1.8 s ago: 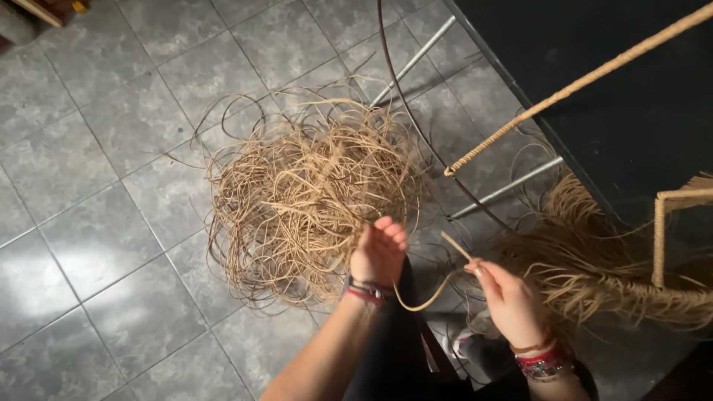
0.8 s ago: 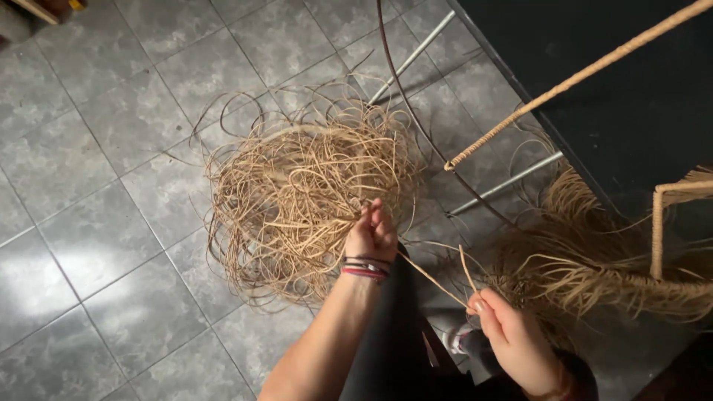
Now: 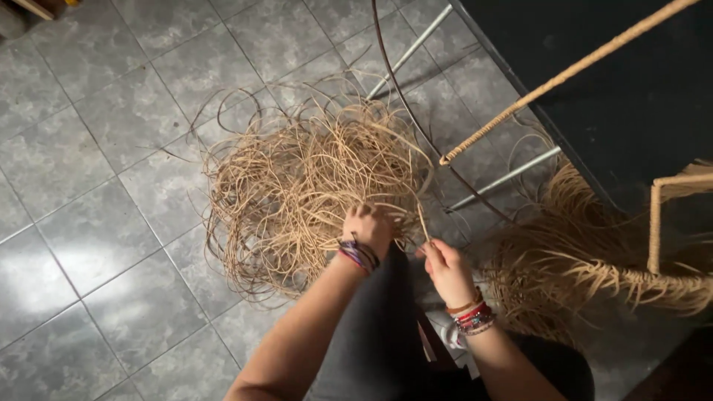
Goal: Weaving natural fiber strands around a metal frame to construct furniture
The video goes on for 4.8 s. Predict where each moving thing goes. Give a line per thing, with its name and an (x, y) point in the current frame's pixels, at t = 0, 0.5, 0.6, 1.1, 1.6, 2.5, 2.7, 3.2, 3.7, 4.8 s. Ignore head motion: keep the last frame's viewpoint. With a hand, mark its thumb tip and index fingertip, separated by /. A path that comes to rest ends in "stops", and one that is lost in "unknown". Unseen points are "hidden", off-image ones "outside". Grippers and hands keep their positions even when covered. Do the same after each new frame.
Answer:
tan fiber strand: (422, 221) (401, 229) (402, 228) (435, 242) (435, 251) (455, 268) (474, 226) (538, 300) (555, 355) (523, 319)
left hand: (390, 229)/(389, 225) (350, 193)/(339, 195) (327, 195)/(314, 195) (426, 264)/(422, 256) (371, 226)/(372, 228) (356, 225)/(342, 226) (419, 246)/(412, 226) (522, 312)/(526, 306) (575, 350)/(589, 357) (427, 293)/(420, 297)
right hand: (427, 246)/(419, 258) (432, 232)/(425, 238) (452, 230)/(443, 236) (454, 271)/(448, 271) (517, 294)/(504, 291) (527, 297)/(517, 303) (525, 291)/(511, 302) (534, 324)/(521, 333) (553, 371)/outside (609, 388)/(610, 397)

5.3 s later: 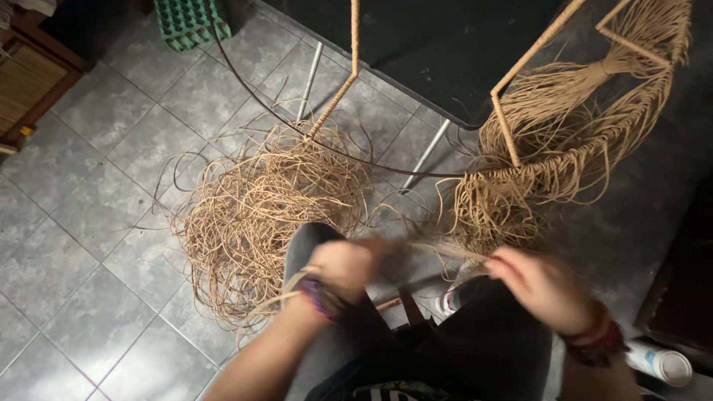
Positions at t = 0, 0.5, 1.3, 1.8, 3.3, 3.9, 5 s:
tan fiber strand: (429, 247) (349, 288) (353, 283) (417, 236) (380, 180) (417, 187) (438, 197)
left hand: (377, 263)/(368, 273) (431, 279)/(438, 257) (436, 293)/(437, 240) (364, 224)/(349, 224) (429, 209)/(431, 197) (418, 199)/(412, 198) (447, 235)/(442, 215)
right hand: (489, 271)/(490, 277) (459, 270)/(451, 265) (447, 279)/(446, 285) (478, 263)/(473, 266) (438, 175)/(434, 174) (436, 182)/(443, 161) (448, 218)/(445, 225)

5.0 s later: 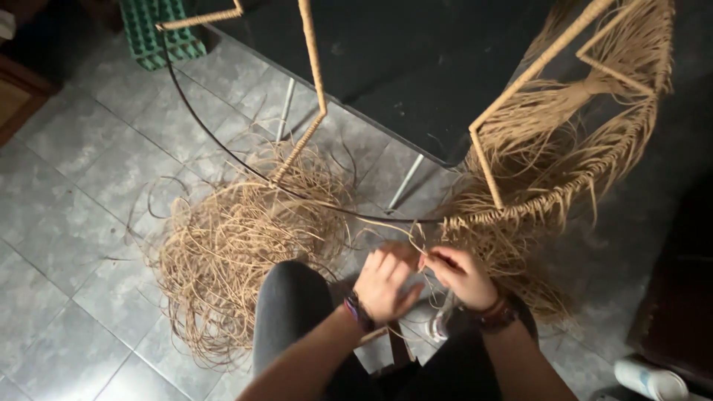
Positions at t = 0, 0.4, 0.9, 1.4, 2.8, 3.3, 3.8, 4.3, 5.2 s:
tan fiber strand: (414, 239) (410, 244) (413, 243) (413, 248) (423, 245) (423, 233) (408, 210) (417, 218) (420, 226)
left hand: (423, 285)/(418, 263) (398, 280)/(399, 296) (431, 256)/(430, 275) (434, 326)/(430, 327) (429, 266)/(424, 244) (428, 231)/(420, 232) (399, 170)/(397, 185) (404, 166)/(401, 183) (418, 226)/(421, 228)
right hand: (426, 261)/(424, 268) (421, 255)/(419, 250) (421, 245)/(420, 254) (424, 245)/(421, 250) (431, 253)/(424, 262) (436, 249)/(425, 245) (430, 266)/(421, 272) (427, 265)/(420, 273) (427, 269)/(430, 267)

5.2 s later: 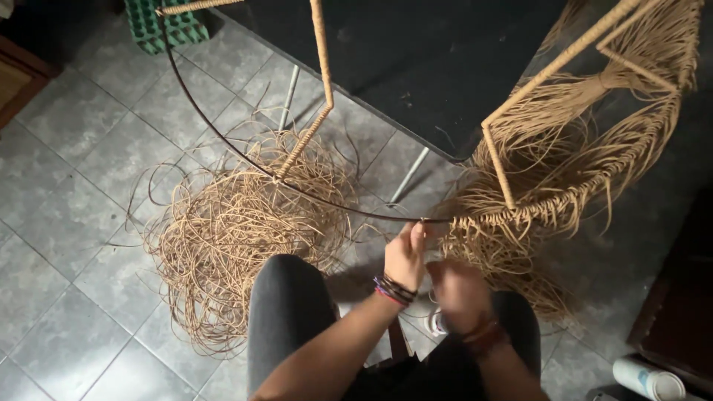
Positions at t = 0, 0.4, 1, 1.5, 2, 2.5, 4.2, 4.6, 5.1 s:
tan fiber strand: (422, 225) (423, 231) (440, 223) (448, 235) hidden hidden hidden hidden hidden
tan fiber strand: hidden hidden hidden hidden hidden hidden (234, 233) (310, 258) (363, 250)
bunch of knotted fiber fringe: (499, 252) (499, 252) (499, 252) (504, 249) (550, 255) (482, 251) (482, 238) stops
left hand: (420, 225)/(423, 227) (420, 232)/(438, 247) (442, 236)/(432, 226) (477, 251)/(476, 248) (467, 258)/(470, 250) (451, 286)/(444, 259) (273, 245)/(282, 247) (340, 307)/(355, 273) (425, 355)/(425, 348)
right hand: (428, 268)/(431, 267) (438, 222)/(446, 219) (450, 225)/(454, 213) (515, 290)/(464, 280) (563, 251)/(570, 255) (477, 298)/(472, 283) (339, 278)/(342, 261) (355, 291)/(360, 300) (385, 275)/(373, 275)

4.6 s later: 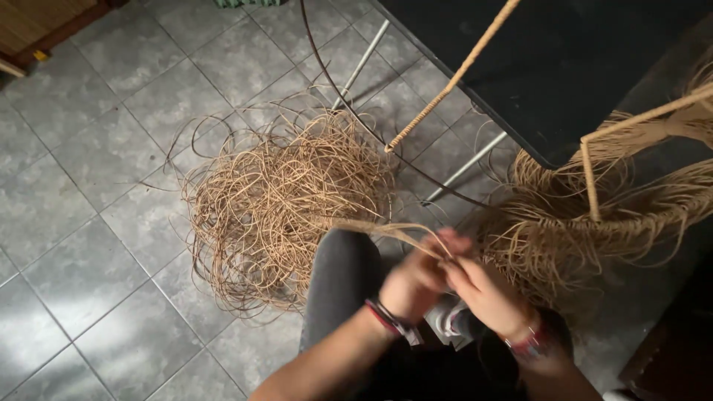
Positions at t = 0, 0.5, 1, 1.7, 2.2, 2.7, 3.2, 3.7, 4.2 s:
tan fiber strand: (407, 232) (452, 236) (487, 224) (490, 222) (485, 223) (515, 268) (529, 287) (532, 306) (503, 267)
left hand: (441, 282)/(458, 254) (495, 346)/(494, 340) (496, 347)/(494, 346) (513, 319)/(508, 337) (507, 246)/(515, 266) (527, 309)/(535, 283) (546, 304)/(562, 309) (500, 280)/(466, 297) (435, 259)/(435, 248)
right hand: (445, 271)/(445, 282) (481, 261)/(463, 260) (523, 268)/(490, 270) (512, 290)/(488, 283) (530, 309)/(508, 306) (522, 311)/(507, 320) (519, 313)/(511, 334) (555, 323)/(543, 319) (579, 319)/(566, 320)

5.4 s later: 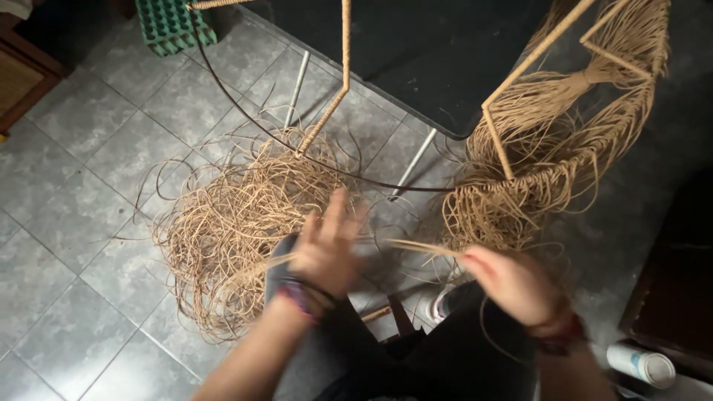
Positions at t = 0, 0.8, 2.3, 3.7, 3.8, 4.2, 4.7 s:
tan fiber strand: (412, 245) (411, 243) (418, 196) (421, 211) (420, 213) (421, 210) (424, 208)
left hand: (364, 245)/(362, 210) (341, 216)/(340, 206) (413, 221)/(404, 226) (414, 265)/(421, 261) (433, 251)/(438, 234) (443, 294)/(449, 305) (461, 266)/(465, 269)
right hand: (465, 266)/(465, 266) (476, 272)/(478, 281) (421, 211)/(428, 187) (425, 217)/(426, 217) (426, 216)/(426, 218) (431, 209)/(430, 213) (433, 207)/(433, 214)

